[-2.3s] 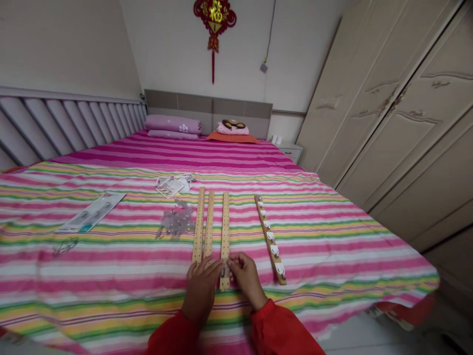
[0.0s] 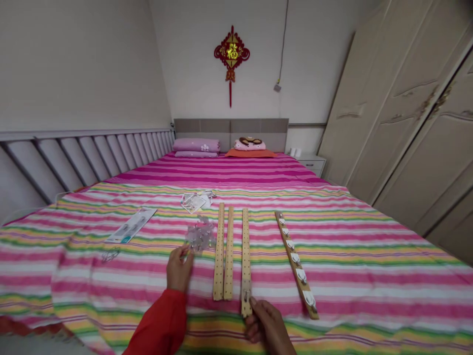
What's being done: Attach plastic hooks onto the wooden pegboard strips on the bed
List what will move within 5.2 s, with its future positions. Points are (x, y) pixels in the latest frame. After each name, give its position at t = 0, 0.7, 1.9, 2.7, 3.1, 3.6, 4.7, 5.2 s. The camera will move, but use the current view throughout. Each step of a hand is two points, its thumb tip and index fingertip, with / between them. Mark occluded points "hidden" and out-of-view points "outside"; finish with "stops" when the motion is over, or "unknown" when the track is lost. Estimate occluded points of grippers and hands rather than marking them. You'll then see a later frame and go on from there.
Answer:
clear adhesive hook: (186, 250) (197, 256) (247, 262) (247, 264) (246, 267) (246, 269) stops
left hand: (192, 250)/(190, 246) (197, 259)/(194, 257) (241, 267)/(246, 264) (238, 267)/(241, 258) (239, 268)/(243, 263) (240, 268)/(245, 260) stops
right hand: (251, 296)/(252, 314) (256, 288)/(256, 296) (250, 262)/(253, 266) (251, 262)/(252, 267) (251, 263)/(253, 266) (249, 264)/(252, 267) (249, 272)/(242, 256) (250, 272)/(243, 262)

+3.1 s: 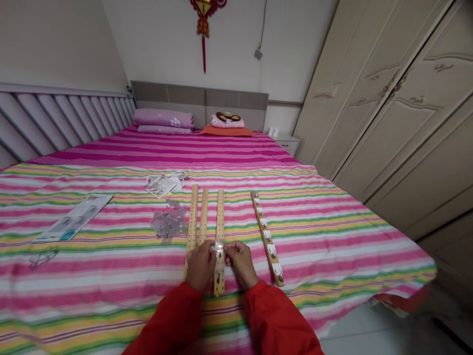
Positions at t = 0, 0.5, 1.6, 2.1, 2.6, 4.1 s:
left hand: (212, 252)/(216, 246) (213, 252)/(219, 243) (211, 253)/(221, 240) (214, 254)/(219, 242) (214, 255)/(218, 243) (160, 236)/(159, 235)
right hand: (224, 247)/(227, 248) (222, 247)/(226, 249) (223, 254)/(216, 239) (224, 254)/(217, 245) (224, 254)/(217, 257) (229, 246)/(228, 258)

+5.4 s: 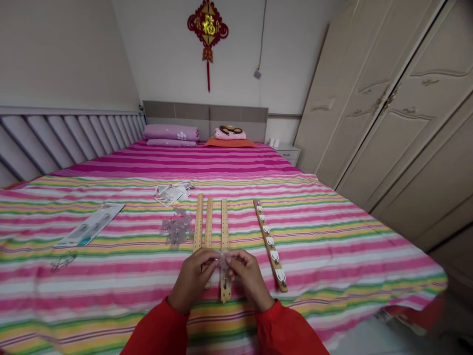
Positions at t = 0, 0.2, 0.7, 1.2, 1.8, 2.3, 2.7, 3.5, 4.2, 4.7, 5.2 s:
clear adhesive hook: (224, 260) (225, 258) (227, 252) (226, 241) stops
left hand: (217, 261)/(222, 260) (216, 257)/(220, 255) (226, 254)/(226, 253) (223, 240)/(223, 239) (220, 241)/(223, 238) (221, 241)/(225, 232) (222, 242)/(228, 236) (220, 244)/(226, 236) (221, 244)/(226, 234) (211, 260)/(225, 248) (217, 264)/(227, 252)
right hand: (226, 257)/(226, 257) (230, 256)/(229, 256) (228, 242)/(227, 241) (229, 233)/(230, 232) (228, 233)/(228, 231) (227, 234)/(227, 231) (227, 234)/(229, 230) (229, 242)/(228, 232) (230, 245)/(230, 232) (226, 248)/(229, 235) (227, 248)/(228, 236)

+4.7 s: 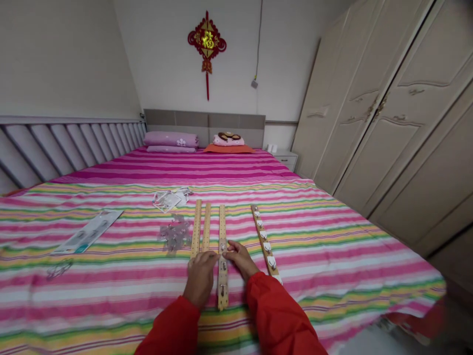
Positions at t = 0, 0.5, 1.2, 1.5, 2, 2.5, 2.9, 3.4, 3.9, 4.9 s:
clear adhesive hook: hidden hidden hidden (168, 236) (172, 244) (199, 249) (214, 252) (219, 253) (217, 247) (222, 226)
left hand: (209, 266)/(222, 254) (215, 270)/(225, 258) (175, 243)/(182, 236) (172, 242)/(177, 240) (170, 244)/(170, 243) (197, 254)/(198, 249) (210, 255)/(208, 251) (220, 264)/(214, 243) (218, 257)/(215, 243) (223, 222)/(223, 225)
right hand: (224, 254)/(227, 241) (225, 254)/(226, 242) (228, 250)/(228, 243) (229, 249)/(229, 243) (230, 249)/(230, 242) (223, 251)/(222, 246) (219, 254)/(219, 253) (224, 245)/(224, 244) (221, 242)/(219, 242) (225, 221)/(223, 220)

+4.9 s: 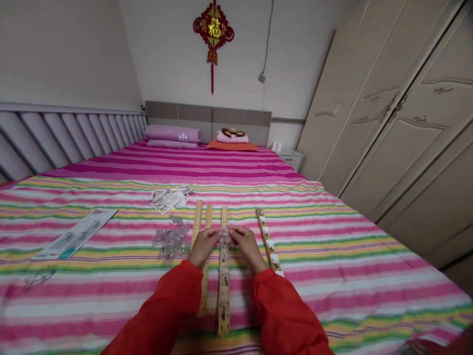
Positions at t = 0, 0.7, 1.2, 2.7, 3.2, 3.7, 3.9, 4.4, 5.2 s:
clear adhesive hook: (225, 235) (225, 239) (225, 241) (224, 241) (224, 241) (223, 244) stops
left hand: (226, 232)/(226, 233) (221, 236)/(222, 236) (221, 239)/(225, 238) (221, 240)/(224, 241) (219, 241)/(225, 238) (183, 275)/(186, 266) (155, 288)/(158, 277) (140, 285)/(146, 280) (158, 275)/(156, 273)
right hand: (228, 230)/(225, 228) (228, 236)/(228, 232) (228, 237)/(226, 234) (223, 243)/(221, 233) (226, 243)/(224, 232) (238, 261)/(238, 255) (241, 268)/(241, 261) unknown

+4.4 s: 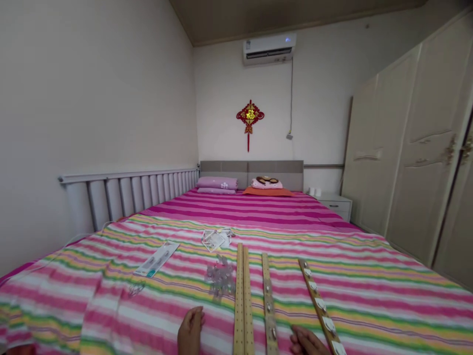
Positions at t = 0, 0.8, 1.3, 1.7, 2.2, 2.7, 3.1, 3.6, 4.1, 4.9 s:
clear adhesive hook: hidden hidden (217, 301) (216, 302) (215, 301) (211, 296) (208, 299) stops
left hand: (202, 309)/(202, 309) (215, 304)/(211, 303) (223, 300)/(213, 297) (221, 300)/(214, 302) (221, 304)/(215, 303) (215, 299)/(207, 298) (213, 304)/(204, 298) stops

